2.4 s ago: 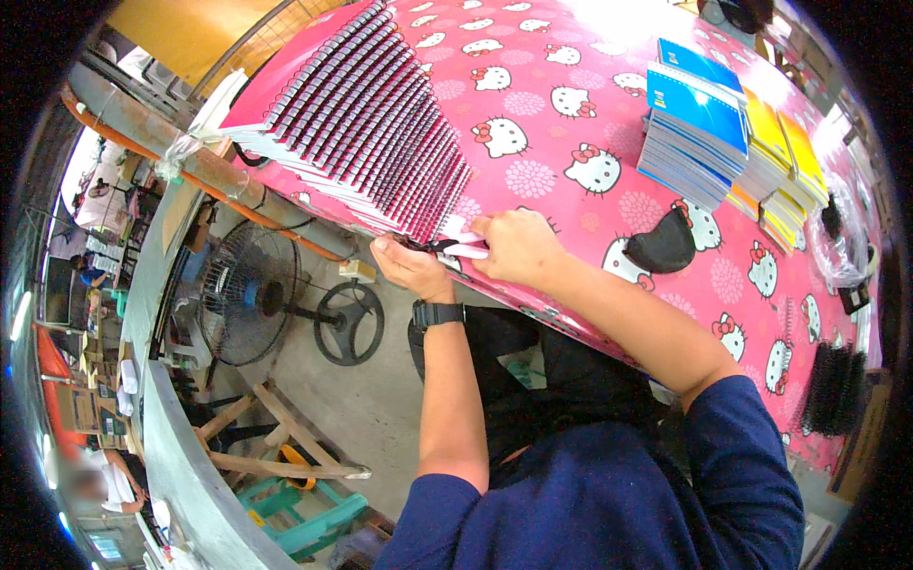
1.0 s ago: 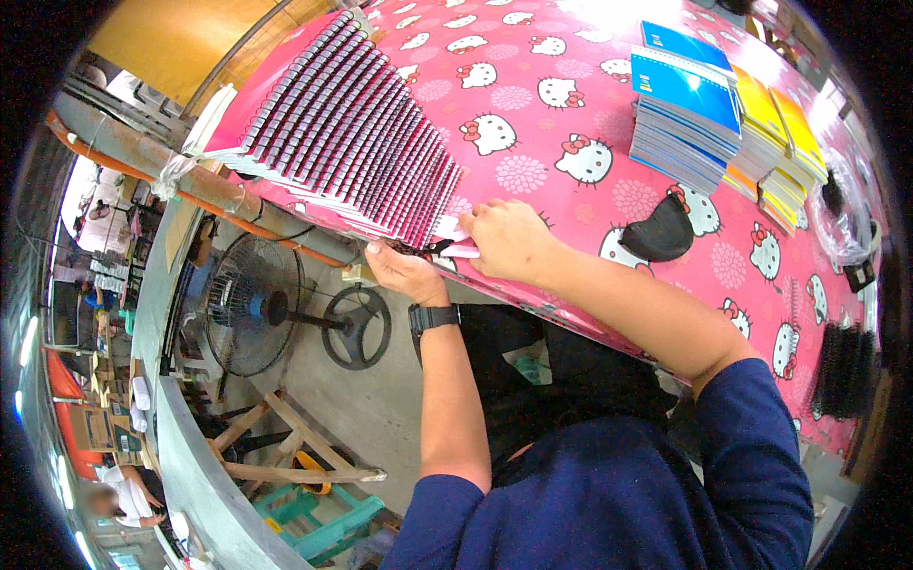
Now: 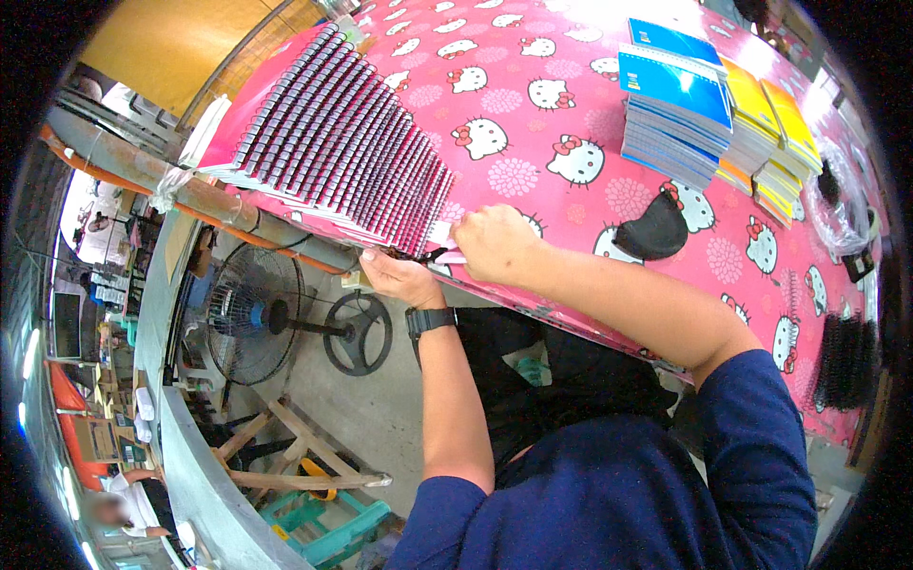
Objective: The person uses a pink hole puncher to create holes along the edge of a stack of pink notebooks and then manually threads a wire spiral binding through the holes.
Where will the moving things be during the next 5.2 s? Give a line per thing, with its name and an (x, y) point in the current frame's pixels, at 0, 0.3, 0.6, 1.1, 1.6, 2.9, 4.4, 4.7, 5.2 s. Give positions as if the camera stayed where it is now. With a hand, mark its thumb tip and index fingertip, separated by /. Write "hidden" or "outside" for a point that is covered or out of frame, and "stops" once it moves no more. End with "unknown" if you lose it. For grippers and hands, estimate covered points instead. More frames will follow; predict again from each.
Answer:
pink-handled cutting pliers: (448, 255) (449, 253) (519, 200) (530, 204) (529, 203) (540, 193) stops
left hand: (363, 253)/(379, 240) (368, 249)/(377, 241) (370, 250)/(381, 240) (362, 249)/(381, 244) (369, 252)/(390, 244) (398, 268)/(407, 253) (454, 312)/(444, 305) (389, 345)/(379, 340) (425, 254)/(347, 247)
right hand: (469, 258)/(468, 236) (469, 263)/(474, 237) (520, 231)/(532, 188) (524, 224)/(535, 180) (528, 223)/(533, 179) (427, 266)/(418, 254) unknown

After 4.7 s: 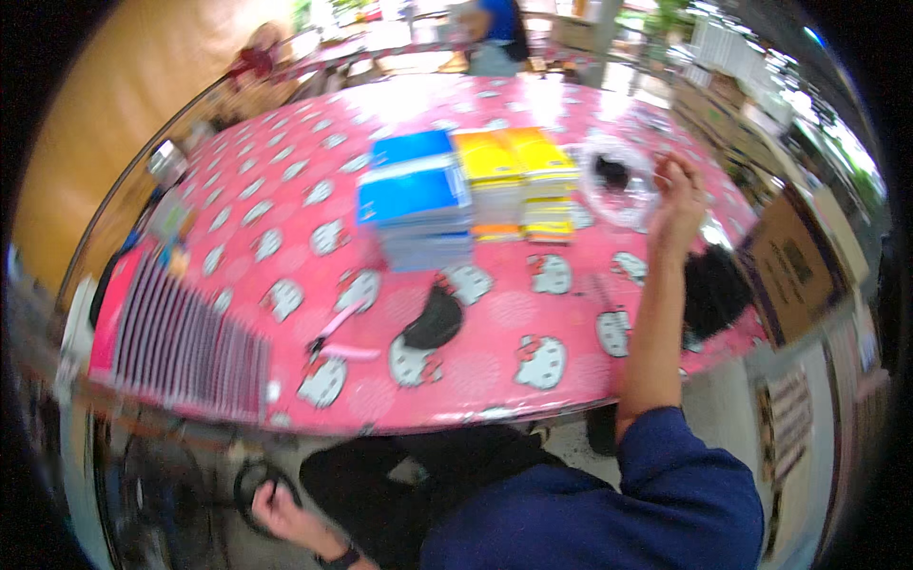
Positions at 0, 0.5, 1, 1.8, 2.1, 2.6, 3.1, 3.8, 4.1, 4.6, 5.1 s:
left hand: (279, 487)/(270, 484) (279, 404)/(219, 411) (271, 391)/(197, 391) (176, 395)/(186, 366) (173, 396)/(183, 368) (195, 393)/(196, 368) (204, 389)/(196, 364) (233, 407)/(230, 407) (244, 399)/(252, 407) (246, 399)/(255, 405) (247, 392)/(257, 403)
right hand: (670, 164)/(666, 153) (353, 371)/(337, 352) (257, 332)/(250, 313) (249, 357)/(248, 315) (243, 356)/(254, 317) (253, 338)/(264, 319) (269, 321)/(271, 322) (263, 314)/(272, 319) (267, 312)/(275, 319) (267, 314)/(276, 321) (307, 330)/(311, 308)

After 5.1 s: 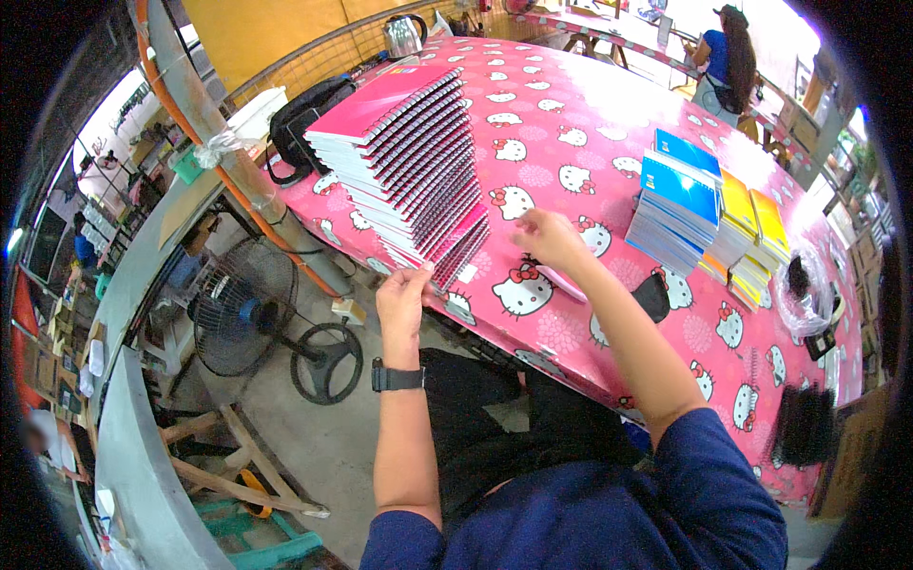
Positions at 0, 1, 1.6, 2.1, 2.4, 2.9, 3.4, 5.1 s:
pink-handled cutting pliers: (549, 269) (522, 209) (520, 225) (507, 235) (544, 268) (529, 232) (517, 197) (517, 193)
right hand: (514, 242)/(524, 226) (528, 224)/(526, 203) (503, 216)/(520, 226) (515, 209)/(506, 232) (561, 242)/(535, 262) (542, 256)/(529, 220) (541, 189)/(510, 190) (544, 198)/(520, 181)

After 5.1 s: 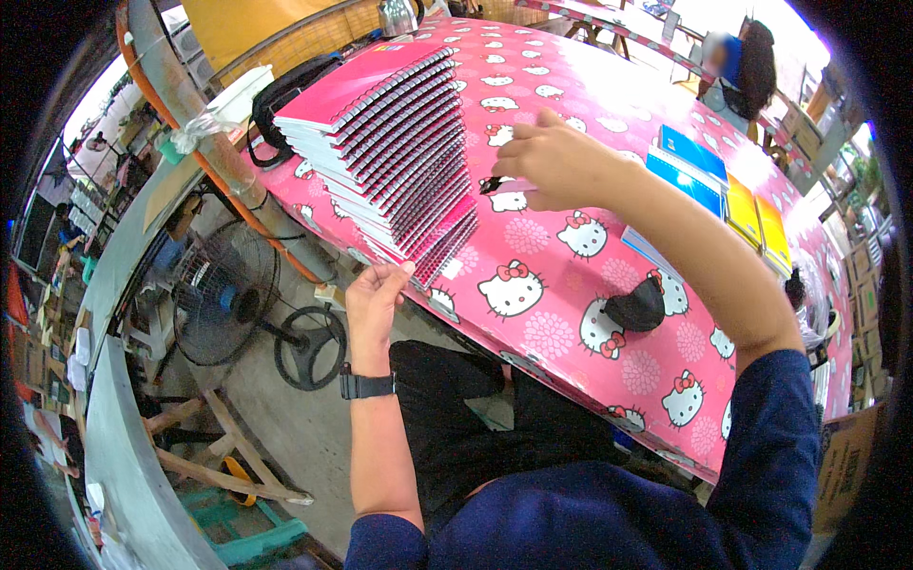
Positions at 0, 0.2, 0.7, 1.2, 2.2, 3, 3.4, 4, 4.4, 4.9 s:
pink-handled cutting pliers: (508, 185) (543, 196) (486, 295) (448, 289) (444, 293) (470, 286) (532, 264) (540, 257) stops
left hand: (408, 263)/(403, 273) (408, 262)/(404, 274) (393, 256)/(402, 270) (395, 257)/(402, 269) (398, 255)/(402, 268) (399, 259)/(401, 269) (415, 265)/(401, 271) (323, 219)/(341, 191) (328, 216)/(342, 198) (327, 223)/(350, 200)
right hand: (537, 192)/(511, 171) (565, 218)/(541, 183) (501, 316)/(491, 277) (453, 311)/(451, 268) (446, 317)/(452, 277) (470, 287)/(459, 287) (531, 284)/(534, 249) (452, 209)/(447, 180) (444, 220)/(451, 190) (430, 239)/(453, 180)

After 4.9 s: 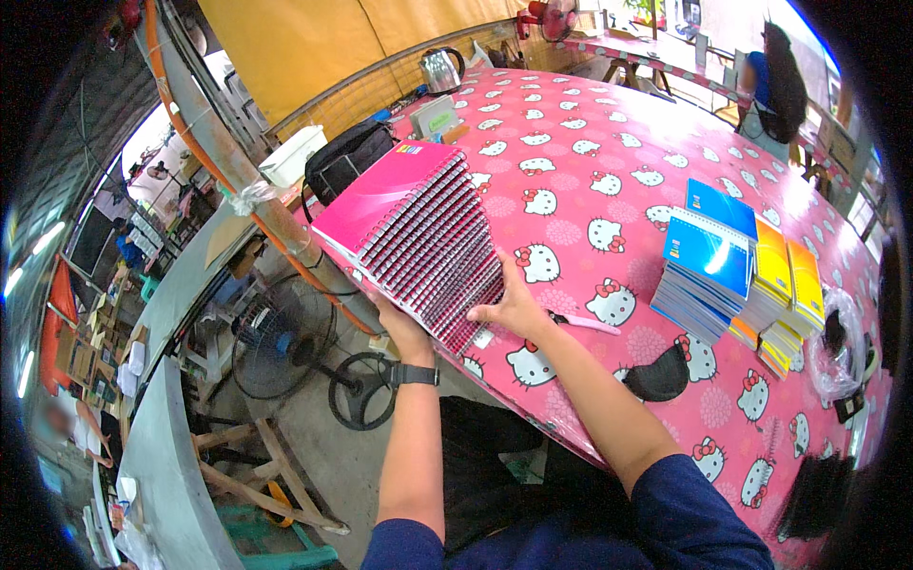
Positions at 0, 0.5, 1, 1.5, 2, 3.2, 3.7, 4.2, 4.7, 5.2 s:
pink-handled cutting pliers: (573, 323) (573, 323) (573, 323) (573, 323) (573, 323) (573, 323) (567, 330) (516, 303) (436, 284) (449, 293)
left hand: (373, 291)/(396, 268) (377, 282)/(394, 269) (352, 267)/(389, 244) (321, 253)/(366, 223) (331, 247)/(373, 221) (307, 213)/(333, 192) (333, 182)/(340, 168) (433, 186)/(387, 140) (435, 210)/(406, 144) (435, 210)/(398, 147)
right hand: (466, 310)/(489, 252) (490, 272)/(487, 261) (453, 305)/(500, 230) (438, 302)/(493, 229) (397, 366)/(433, 277) (488, 195)/(496, 175) (566, 368)/(586, 308) (529, 350)/(509, 293) (452, 326)/(435, 261) (465, 312)/(441, 291)

